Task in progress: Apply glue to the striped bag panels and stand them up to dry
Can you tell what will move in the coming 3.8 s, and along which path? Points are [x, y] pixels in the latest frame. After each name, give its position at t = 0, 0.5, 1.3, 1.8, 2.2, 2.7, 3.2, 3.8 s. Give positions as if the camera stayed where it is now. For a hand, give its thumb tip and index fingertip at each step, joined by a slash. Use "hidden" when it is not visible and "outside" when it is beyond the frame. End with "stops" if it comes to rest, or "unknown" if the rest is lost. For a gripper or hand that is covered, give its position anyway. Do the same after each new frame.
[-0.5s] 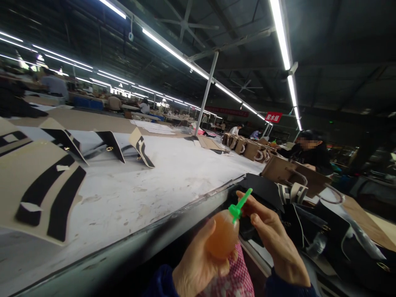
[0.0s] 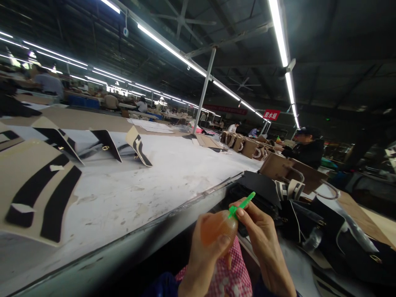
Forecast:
glue bottle with green nozzle: [220, 229] [223, 240] [224, 245] [225, 232] [229, 254] [241, 261] [244, 253] [245, 260]
left hand: [230, 233]/[219, 221] [214, 218]/[237, 241] [214, 221]/[237, 243] [228, 241]/[223, 224] [223, 228]/[243, 254] [229, 239]/[245, 257] [237, 244]/[234, 236] [240, 247]/[236, 242]
right hand: [234, 206]/[232, 213] [248, 223]/[233, 210] [249, 227]/[234, 209] unknown

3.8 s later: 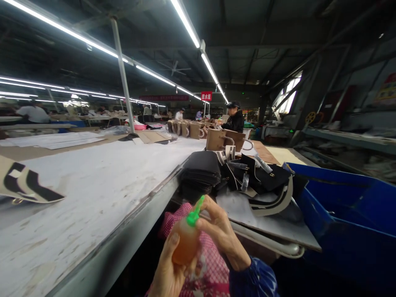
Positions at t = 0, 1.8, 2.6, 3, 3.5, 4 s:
glue bottle with green nozzle: [186, 240] hidden [203, 235] [191, 238] [143, 260] [160, 251]
beige and black striped bag panel: [275, 200] [275, 200] [275, 200] [326, 214] [272, 235] [204, 261]
right hand: [195, 221]/[195, 221] [237, 186]/[241, 183] [289, 211]/[309, 208] [342, 229]/[347, 246] unknown

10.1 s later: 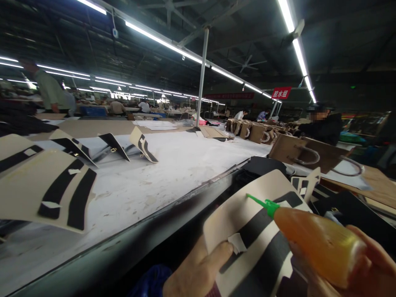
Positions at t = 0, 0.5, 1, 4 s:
glue bottle with green nozzle: [316, 243] [315, 244] [314, 245] [346, 247]
beige and black striped bag panel: [257, 235] [261, 224] [252, 244] [243, 246]
left hand: [228, 243]/[230, 236] [224, 247]/[228, 240] [220, 254]/[222, 247] [210, 260]/[208, 246]

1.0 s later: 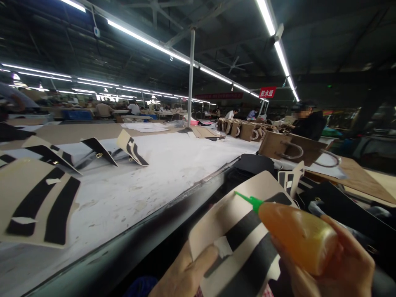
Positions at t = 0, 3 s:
glue bottle with green nozzle: [296, 234] [323, 234]
beige and black striped bag panel: [243, 239] [235, 243]
left hand: [211, 253]/[214, 246] [202, 261]/[201, 246]
right hand: [272, 242]/[330, 225] [293, 240]/[358, 228]

